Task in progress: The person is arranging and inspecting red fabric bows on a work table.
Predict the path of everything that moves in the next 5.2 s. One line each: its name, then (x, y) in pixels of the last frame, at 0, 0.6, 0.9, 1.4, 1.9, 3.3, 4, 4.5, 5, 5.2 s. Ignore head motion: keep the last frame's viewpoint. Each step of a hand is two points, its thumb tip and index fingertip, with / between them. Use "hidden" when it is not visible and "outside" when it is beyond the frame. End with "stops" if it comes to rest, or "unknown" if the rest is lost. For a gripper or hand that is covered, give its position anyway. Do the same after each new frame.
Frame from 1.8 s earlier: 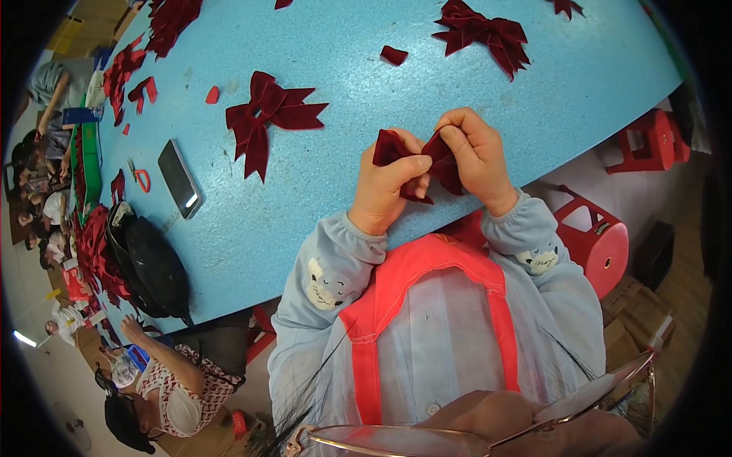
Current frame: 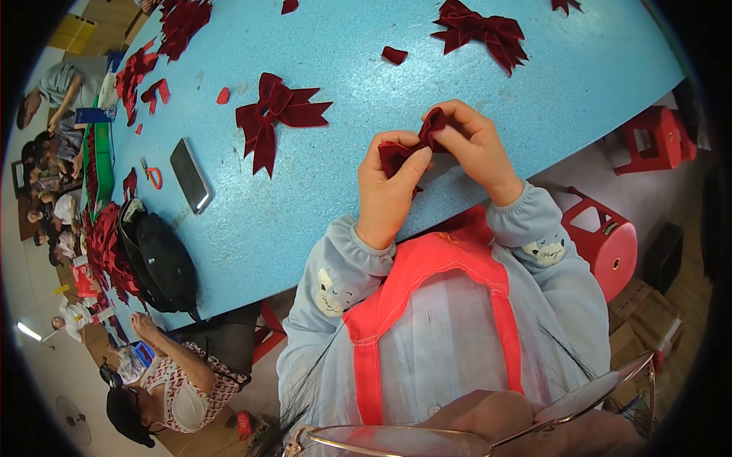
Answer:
dark red velvet bow: (419, 146) (434, 269) (390, 261) (252, 230) (353, 221) (336, 184) (351, 173) (360, 196) (350, 190) (342, 194)
left hand: (425, 153)/(416, 141) (439, 278)/(431, 258) (363, 290)/(368, 266) (252, 237)/(259, 232) (343, 233)/(353, 242) (317, 229)/(311, 218) (360, 185)/(359, 172) (349, 187)/(355, 186) (329, 178)/(334, 181) (321, 176)/(323, 178)
right hand: (442, 130)/(431, 119) (460, 250)/(447, 241) (421, 245)/(402, 236) (258, 225)/(248, 213) (350, 204)/(339, 196) (378, 174)/(371, 157) (369, 163)/(367, 155) (362, 171)/(366, 181) (386, 172)/(378, 166) (390, 187)/(377, 185)

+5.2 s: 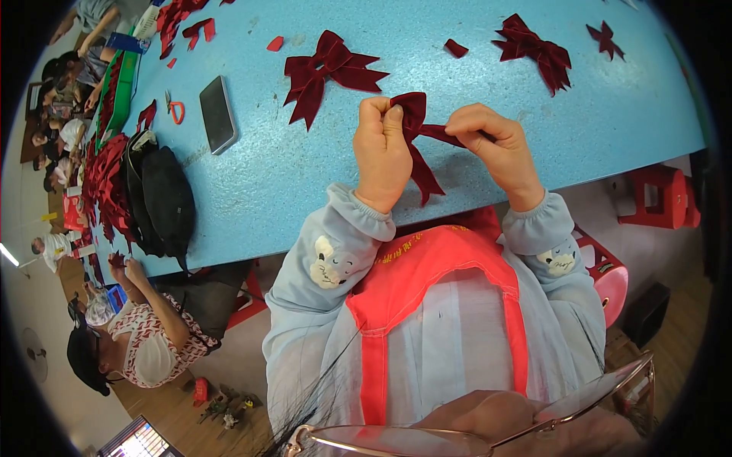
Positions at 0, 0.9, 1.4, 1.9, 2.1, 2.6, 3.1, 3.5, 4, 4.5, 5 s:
dark red velvet bow: (416, 129) (416, 130) (419, 130) (424, 128) (421, 125) (436, 125) (379, 134) (361, 213) (390, 207) (400, 197) (406, 199)
left hand: (398, 108)/(398, 112) (422, 124)/(423, 119) (421, 116)/(423, 115) (425, 112)/(426, 110) (422, 112)/(425, 112) (438, 112)/(437, 105) (379, 157)/(378, 134) (357, 226)/(351, 206) (358, 234)/(360, 220) (370, 214)/(365, 201) (380, 192)/(393, 205)
right hand: (464, 133)/(455, 127) (441, 137)/(440, 127) (446, 133)/(444, 130) (452, 126)/(441, 120) (455, 124)/(439, 115) (470, 109)/(456, 92) (413, 138)/(406, 130) (374, 206)/(368, 187) (410, 163)/(403, 144) (406, 160)/(399, 144) (411, 173)/(408, 157)

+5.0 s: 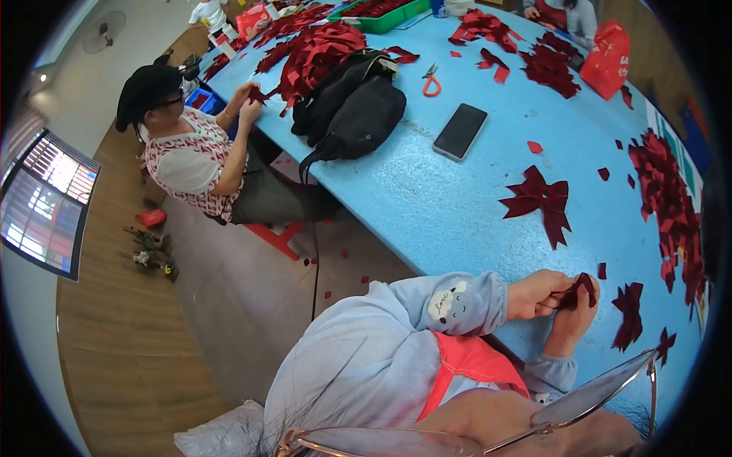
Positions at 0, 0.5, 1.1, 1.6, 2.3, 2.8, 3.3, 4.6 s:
dark red velvet bow: (575, 292) (572, 264) (572, 257) (573, 257) (576, 252) (577, 250) (570, 252) (583, 262)
left hand: (571, 281)/(569, 290) (566, 259)/(566, 266) (545, 266)/(543, 263) (556, 272)/(572, 264) (562, 252)/(572, 241) (555, 258)/(561, 256) (562, 240)/(558, 235) (592, 263)/(589, 262)
right hand: (581, 286)/(586, 279) (580, 256)/(581, 250) (592, 276)/(596, 270) (572, 279)/(583, 256) (591, 262)/(594, 250) (592, 277)/(593, 270) (585, 250)/(588, 248) (603, 256)/(598, 254)

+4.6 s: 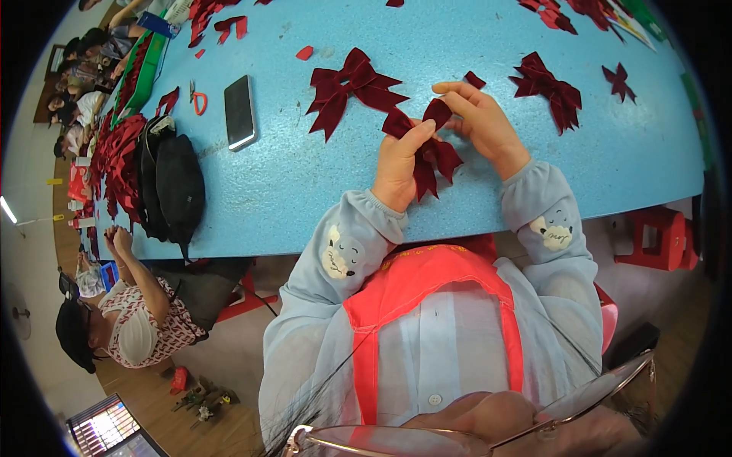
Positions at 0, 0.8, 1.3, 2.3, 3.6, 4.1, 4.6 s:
dark red velvet bow: (422, 135) (400, 175) (399, 183) (405, 126) (443, 122) (418, 163) (408, 139)
left hand: (433, 126)/(432, 125) (404, 185)/(395, 187) (397, 177)/(392, 178) (364, 110)/(383, 115) (392, 109)/(406, 114) (429, 150)/(429, 150) (392, 135)/(403, 138)
right hand: (446, 99)/(438, 102) (423, 138)/(421, 142) (418, 132)/(411, 135) (417, 105)/(407, 110) (446, 90)/(441, 94) (418, 132)/(412, 129) (426, 130)/(419, 121)

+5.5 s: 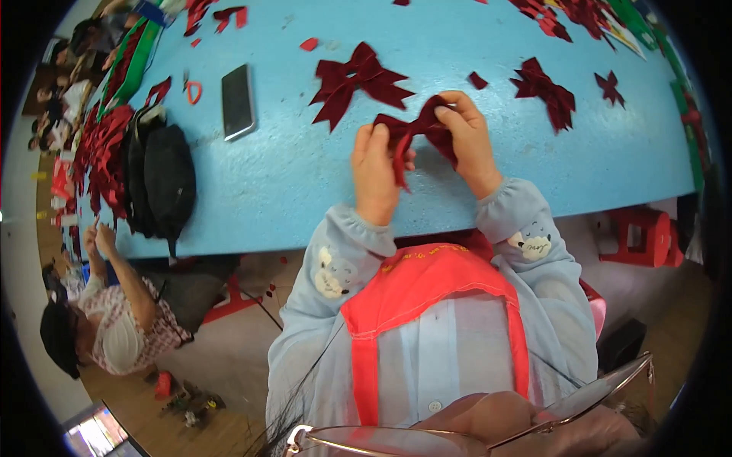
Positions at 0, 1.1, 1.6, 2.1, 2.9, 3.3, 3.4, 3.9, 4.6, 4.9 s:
dark red velvet bow: (416, 127) (419, 135) (401, 144) (414, 142) (400, 125) (416, 130) (416, 130) (419, 129) (425, 119) (420, 124)
left hand: (381, 126)/(391, 129) (388, 129)/(399, 129) (372, 142)/(384, 141) (387, 141)/(397, 139) (393, 142)/(385, 137) (410, 140)/(406, 132) (410, 138)/(407, 129) (413, 137)/(409, 132) (421, 132)/(421, 131) (414, 140)/(411, 132)
right hand: (437, 106)/(429, 105) (453, 108)/(448, 114) (434, 132)/(420, 110) (433, 123)/(424, 111) (431, 124)/(416, 104) (429, 126)/(421, 117) (427, 128)/(420, 119) (425, 135)/(418, 118) (435, 120)/(429, 107) (432, 113)/(426, 108)

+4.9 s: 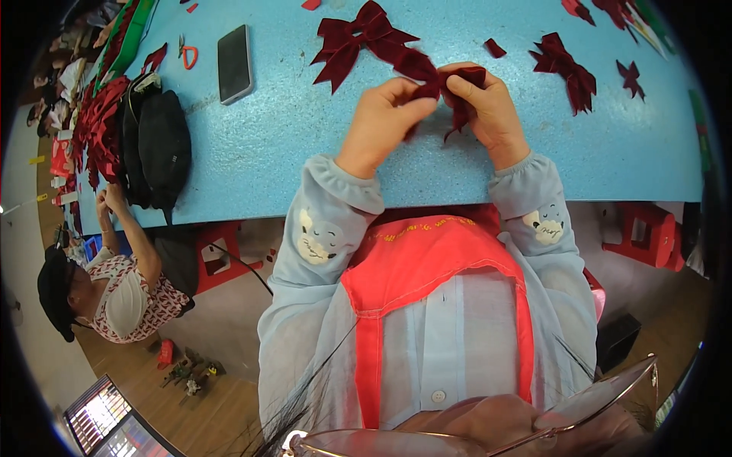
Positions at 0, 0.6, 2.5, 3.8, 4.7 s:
dark red velvet bow: (439, 83) (408, 85) (395, 76) (458, 116) (476, 87)
dark red velvet bow: (567, 67) (567, 67) (567, 67) (567, 67) (584, 67)
left hand: (433, 100)/(430, 91) (393, 91)/(403, 89) (365, 158)/(365, 142) (456, 121)/(451, 106) (488, 86)/(487, 73)
right hand: (456, 72)/(448, 66) (448, 84)/(431, 78) unknown

